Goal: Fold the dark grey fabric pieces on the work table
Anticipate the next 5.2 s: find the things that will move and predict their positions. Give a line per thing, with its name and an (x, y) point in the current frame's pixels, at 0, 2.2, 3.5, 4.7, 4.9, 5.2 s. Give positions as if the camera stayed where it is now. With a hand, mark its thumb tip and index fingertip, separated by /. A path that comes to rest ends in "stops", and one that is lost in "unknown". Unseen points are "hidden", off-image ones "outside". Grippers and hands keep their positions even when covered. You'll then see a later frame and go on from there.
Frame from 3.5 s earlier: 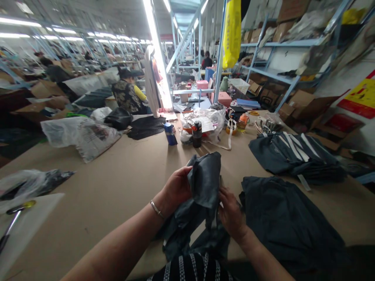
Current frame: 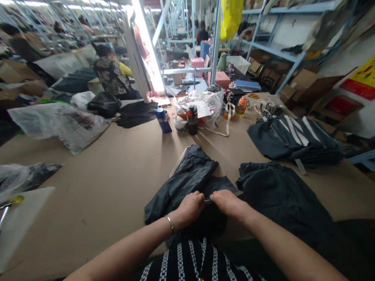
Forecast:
dark grey fabric piece: (205, 207) (194, 197) (264, 206) stops
dark grey fabric piece: (182, 180) (182, 180) (185, 181) (186, 189) (189, 191) (185, 177)
left hand: (204, 206)/(204, 204) (177, 167)/(179, 171) (180, 186)/(179, 182) (191, 198)/(190, 199) (189, 197)/(188, 202) (191, 181)/(196, 182)

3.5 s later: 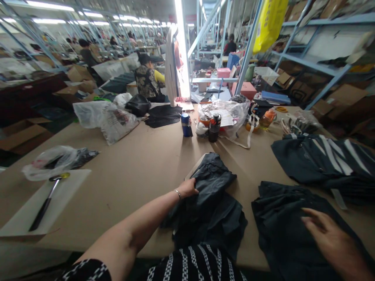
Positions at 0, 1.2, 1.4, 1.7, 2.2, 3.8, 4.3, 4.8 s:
dark grey fabric piece: (202, 187) (204, 196) (210, 200) (210, 184) (203, 192) (226, 207) (269, 218) (298, 226)
dark grey fabric piece: hidden hidden hidden (193, 176) (193, 176) (193, 176) (193, 176) (194, 165)
left hand: (196, 191)/(196, 186) (208, 206)/(206, 207) (210, 206)/(207, 211) (216, 190)/(219, 192) (210, 203)/(209, 192) (220, 171)/(222, 169) (207, 162)/(209, 161) (188, 177)/(190, 177)
right hand: (288, 219)/(287, 212) (222, 189)/(221, 192) (229, 188)/(229, 190) (218, 195)/(218, 200) (212, 200)/(209, 191) (249, 177)/(244, 181) unknown

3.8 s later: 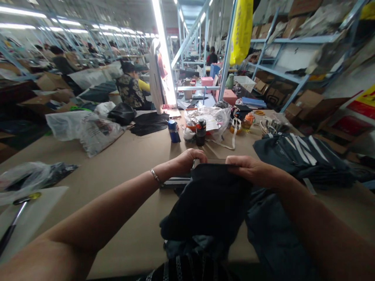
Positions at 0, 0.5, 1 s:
dark grey fabric piece: (208, 201) (248, 208) (275, 213)
dark grey fabric piece: (179, 183) (179, 183) (181, 169)
left hand: (202, 170)/(204, 169) (194, 165)/(195, 164) (177, 183)/(179, 183)

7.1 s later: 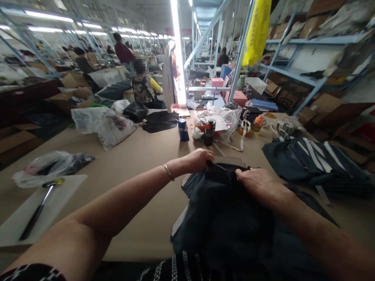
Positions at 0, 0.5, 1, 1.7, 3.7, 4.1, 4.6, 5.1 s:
dark grey fabric piece: (229, 207) (238, 183) (276, 220) (276, 220) (276, 220) (276, 220) hidden hidden
dark grey fabric piece: hidden (201, 228) (210, 216) (184, 195) (214, 182) (207, 200) (244, 207) (264, 210)
dark grey fabric piece: (192, 184) (192, 184) (192, 184) (192, 184) (192, 184) (192, 184) (202, 183) (202, 184)
left hand: (206, 166)/(208, 169) (215, 168)/(216, 164) (189, 217)/(189, 207) (184, 189)/(186, 188) (193, 167)/(197, 170) (217, 174)/(216, 175) (190, 176)/(189, 175) (188, 180)/(188, 178)
right hand: (239, 181)/(239, 182) (264, 175)/(256, 171) (272, 200)/(270, 194) (201, 183)/(203, 186) (226, 199)/(231, 205) (227, 178)/(228, 180) unknown

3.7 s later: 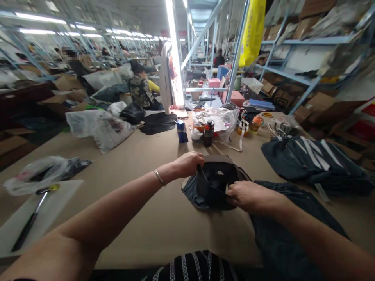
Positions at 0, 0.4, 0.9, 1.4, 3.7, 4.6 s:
dark grey fabric piece: (218, 184) (214, 204) (250, 209) (268, 211) stops
dark grey fabric piece: (193, 194) (193, 194) (203, 184) (203, 185) (194, 178) (208, 192)
left hand: (195, 168)/(199, 171) (219, 175)/(219, 176) (191, 177)/(190, 176) (189, 181)/(189, 179) (176, 162)/(179, 163) (202, 171)/(201, 168)
right hand: (229, 200)/(234, 206) (230, 179)/(230, 181) unknown

